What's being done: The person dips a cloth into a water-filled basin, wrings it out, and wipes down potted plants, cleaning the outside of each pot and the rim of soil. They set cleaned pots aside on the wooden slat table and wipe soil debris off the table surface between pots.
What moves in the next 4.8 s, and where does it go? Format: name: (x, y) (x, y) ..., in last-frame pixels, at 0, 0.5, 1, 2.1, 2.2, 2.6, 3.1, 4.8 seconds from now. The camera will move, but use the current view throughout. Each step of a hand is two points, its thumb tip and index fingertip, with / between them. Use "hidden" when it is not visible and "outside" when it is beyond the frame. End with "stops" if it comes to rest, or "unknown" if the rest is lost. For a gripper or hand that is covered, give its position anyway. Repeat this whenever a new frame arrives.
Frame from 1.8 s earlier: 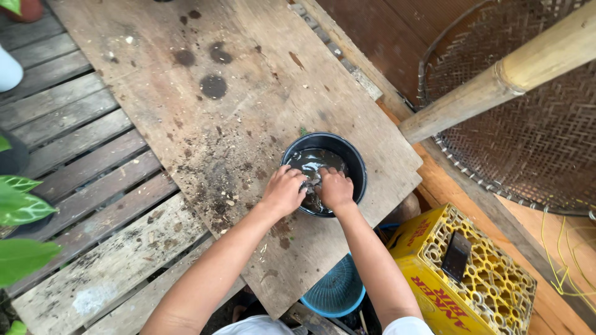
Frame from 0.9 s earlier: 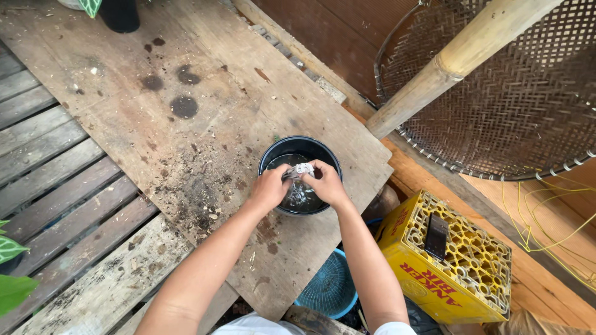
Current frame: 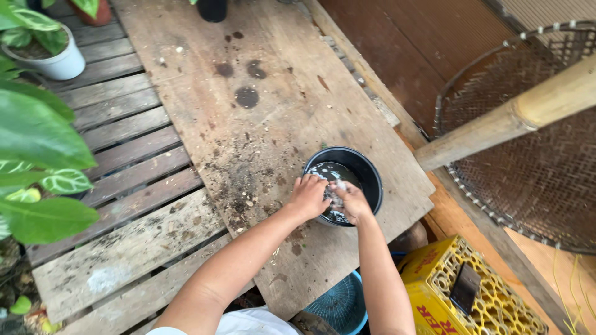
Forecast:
small white-grey cloth: (335, 193) (337, 182) (337, 181) (334, 191) (332, 192) (328, 192) (329, 190) hidden
left hand: (331, 203)/(327, 183) (319, 214)/(304, 179) (320, 213)/(304, 179) (318, 218)/(306, 184) (314, 219)/(308, 186) (297, 213)/(309, 183) (295, 209)/(308, 178) unknown
right hand: (332, 185)/(330, 183) (331, 177)/(334, 180) (332, 172)/(332, 180) (327, 180)/(329, 186) stops

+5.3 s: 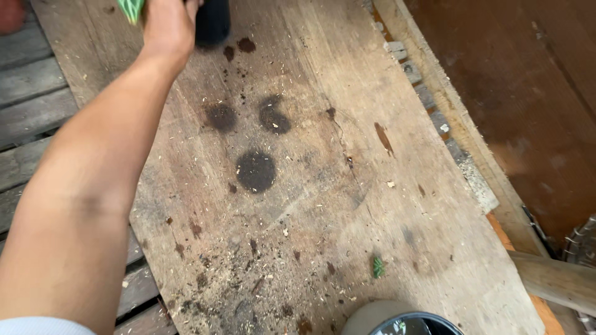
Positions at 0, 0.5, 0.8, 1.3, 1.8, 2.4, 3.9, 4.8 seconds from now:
black pot with three white-veined leaves: hidden (216, 153) (206, 296) outside outside outside outside hidden

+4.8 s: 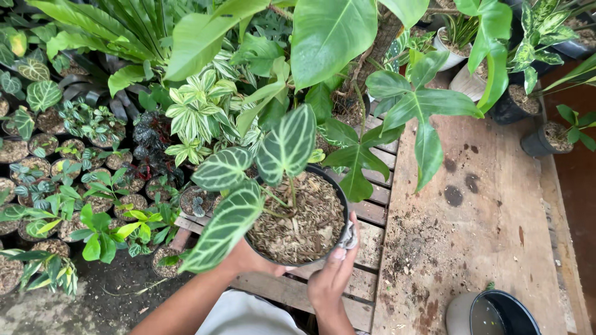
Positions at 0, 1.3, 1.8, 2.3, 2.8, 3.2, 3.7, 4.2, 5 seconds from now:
small white-grey cloth: (347, 236) hidden (313, 252) (328, 259) (386, 294) (434, 323) (410, 317) (430, 256) (411, 278)
black pot with three white-veined leaves: (296, 217) (243, 212) (253, 224) (260, 257) (329, 287) (385, 275) (375, 262) (362, 245) (351, 234)
left hand: (289, 266)/(269, 200) (228, 269)/(225, 203) (234, 283)/(239, 214) (231, 313)/(254, 247) (282, 315)/(296, 247) outside/(356, 250) (364, 316)/(351, 237) (346, 291)/(341, 224) (337, 276)/(329, 221)
right hand: (341, 250)/(352, 220) (289, 222)/(286, 204) (303, 259)/(319, 224) (315, 274)/(320, 234) outside/(375, 269) (354, 323)/(436, 300) (404, 323)/(432, 298) (433, 263)/(423, 230) (406, 280)/(426, 247)

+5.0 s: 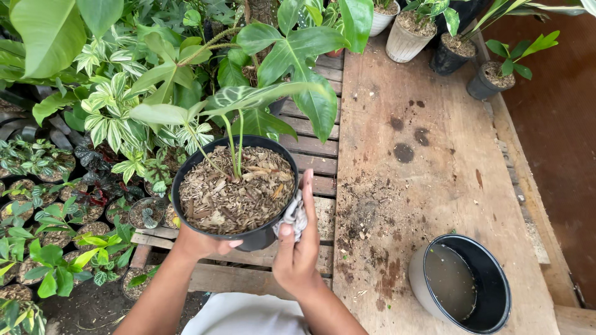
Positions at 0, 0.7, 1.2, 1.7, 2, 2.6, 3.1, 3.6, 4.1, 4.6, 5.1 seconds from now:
small white-grey cloth: (293, 218) (276, 213) (269, 227) (287, 214) (292, 225) (303, 245) (258, 238) hidden hidden hidden (266, 223)
black pot with three white-veined leaves: (236, 189) (201, 209) (204, 206) (220, 219) (239, 234) (245, 209) (197, 216) (182, 226) (194, 226) (189, 238) (191, 218)
left hand: (243, 240)/(224, 185) (158, 216)/(184, 181) (168, 224)/(190, 190) (174, 209)/(206, 183) (191, 225)/(220, 180) (244, 269)/(229, 190) (146, 254)/(154, 183) (154, 265)/(159, 197) (135, 274)/(137, 205) (140, 275)/(135, 207) (197, 264)/(167, 204)
right hand: (288, 221)/(307, 183) (272, 214)/(270, 186) (266, 231)/(277, 192) (263, 269)/(277, 187) (250, 277)/(287, 203) (260, 248)/(284, 209) (251, 243)/(251, 220) (247, 216)/(238, 200) (252, 237)/(254, 211) (247, 230)/(248, 195) (256, 231)/(260, 205)

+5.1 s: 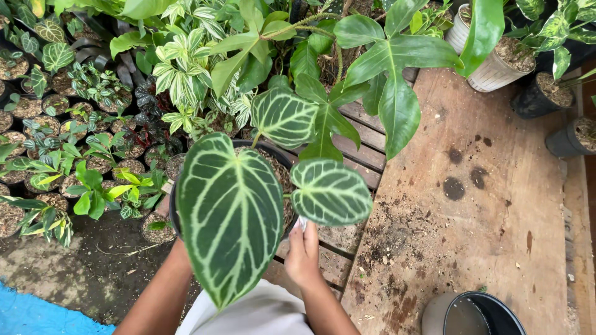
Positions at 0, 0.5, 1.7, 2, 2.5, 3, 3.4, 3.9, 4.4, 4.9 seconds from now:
small white-grey cloth: (302, 223) hidden hidden (294, 230) (291, 232) (289, 234) (287, 235) (300, 224) (296, 215) (272, 223)
black pot with three white-veined leaves: (235, 197) (270, 197) (261, 212) (247, 191) (292, 211) (265, 237) (239, 196) (242, 199) (238, 213) (222, 229)
left hand: (231, 247)/(217, 178) (246, 251)/(228, 183) (240, 272)/(232, 191) (258, 251)/(218, 182) (226, 242)/(207, 174) (210, 216)/(202, 159) (212, 217)/(200, 162) (216, 233)/(211, 177) (190, 243)/(182, 194) (187, 251)/(163, 219)
right hand: (291, 228)/(301, 203) (317, 230)/(325, 199) (299, 226)/(304, 198) (265, 245)/(301, 197) (293, 238)/(315, 189) (291, 252)/(289, 209) (276, 245)/(291, 210) (291, 228)/(307, 190) (296, 218)/(292, 199) (266, 223)/(257, 224)

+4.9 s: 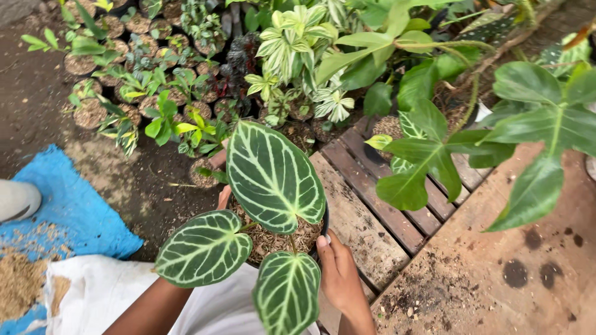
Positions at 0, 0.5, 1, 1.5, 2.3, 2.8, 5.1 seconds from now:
small white-grey cloth: (327, 239) (325, 230) (295, 214) (215, 200) (182, 174) (166, 178) (153, 156)
black pot with three white-veined leaves: (276, 221) (279, 219) (250, 207) (173, 184) (140, 164) (128, 169) (144, 150)
left hand: (236, 227)/(225, 186) (251, 212)/(237, 185) (223, 230)/(212, 197) (135, 201)/(135, 177) (107, 176)/(104, 159) (93, 172)/(97, 159) (116, 143)/(122, 130)
right hand: (322, 238)/(310, 231) (316, 232)/(306, 222) (286, 216)/(279, 209) (205, 202)/(203, 197) (172, 177)/(172, 175) (153, 180)/(156, 177) (146, 147)/(150, 143)

